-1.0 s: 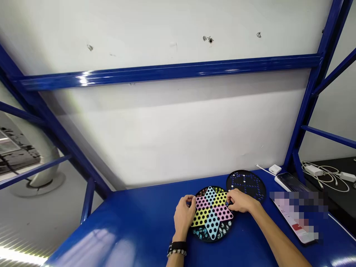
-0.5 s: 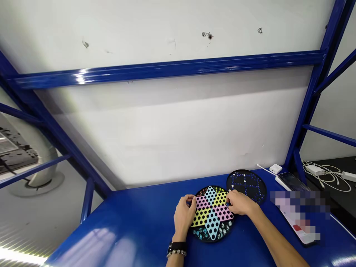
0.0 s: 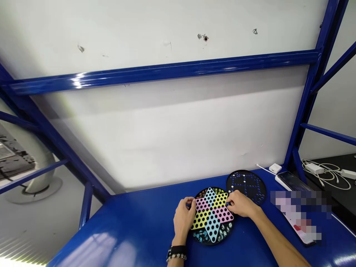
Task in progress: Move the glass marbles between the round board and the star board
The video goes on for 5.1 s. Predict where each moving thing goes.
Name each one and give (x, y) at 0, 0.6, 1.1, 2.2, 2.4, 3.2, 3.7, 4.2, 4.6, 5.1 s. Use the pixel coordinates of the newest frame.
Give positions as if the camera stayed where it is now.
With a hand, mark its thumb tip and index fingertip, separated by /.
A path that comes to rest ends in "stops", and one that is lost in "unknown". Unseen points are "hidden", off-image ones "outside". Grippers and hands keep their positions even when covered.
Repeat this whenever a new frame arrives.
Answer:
right hand: (232, 205)/(235, 209) (232, 202)/(231, 200) (234, 209)/(233, 208) (236, 193)/(238, 195) (241, 188)/(241, 188) (231, 204)/(232, 205) (233, 206)/(230, 208) (235, 199)/(233, 199) (232, 202)/(232, 204) (239, 189)/(238, 186)

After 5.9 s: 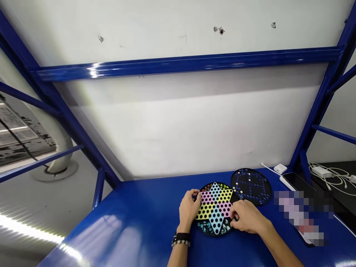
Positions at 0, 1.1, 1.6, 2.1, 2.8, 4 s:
right hand: (235, 222)/(234, 222) (230, 226)/(226, 225) unknown

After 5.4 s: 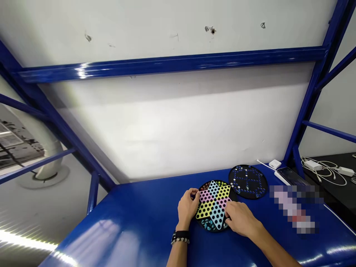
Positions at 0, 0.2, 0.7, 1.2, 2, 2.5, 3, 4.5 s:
right hand: (231, 219)/(229, 219) (232, 219)/(228, 218) (237, 217)/(229, 214) (234, 208)/(231, 207) (237, 212)/(237, 212) (229, 222)/(229, 225) (225, 226)/(227, 230) (205, 230)/(205, 228)

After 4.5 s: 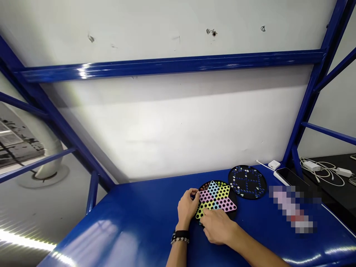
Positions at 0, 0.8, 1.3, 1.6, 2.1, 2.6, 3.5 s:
handful of teal glass marbles: hidden hidden (210, 229) (211, 220) (212, 205) (216, 205) (224, 205)
right hand: (204, 230)/(205, 228) (214, 233)/(212, 235) (219, 235)/(216, 237) (219, 233)/(213, 234) (212, 209)/(210, 206) (211, 207)/(214, 215) (218, 192)/(219, 200)

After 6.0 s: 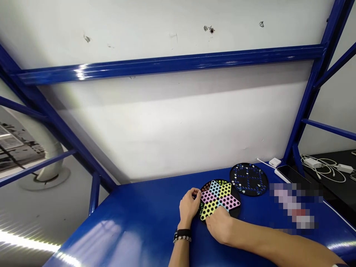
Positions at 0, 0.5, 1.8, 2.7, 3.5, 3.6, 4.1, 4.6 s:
star-shaped Chinese checkers board: (220, 202) (220, 202) (220, 202) (220, 202) (220, 202) (220, 202) (218, 207) (215, 212)

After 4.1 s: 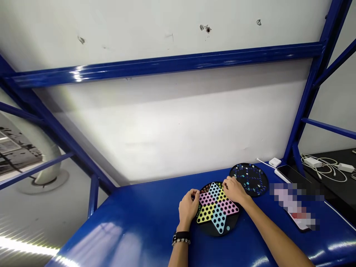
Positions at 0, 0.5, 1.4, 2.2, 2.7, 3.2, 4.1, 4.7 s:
right hand: (226, 185)/(225, 189) (231, 192)/(227, 194) (232, 192)/(228, 195) (236, 170)/(235, 173) (227, 192)/(230, 195) (225, 191)/(230, 198) (224, 189)/(223, 192) (226, 191)/(226, 196)

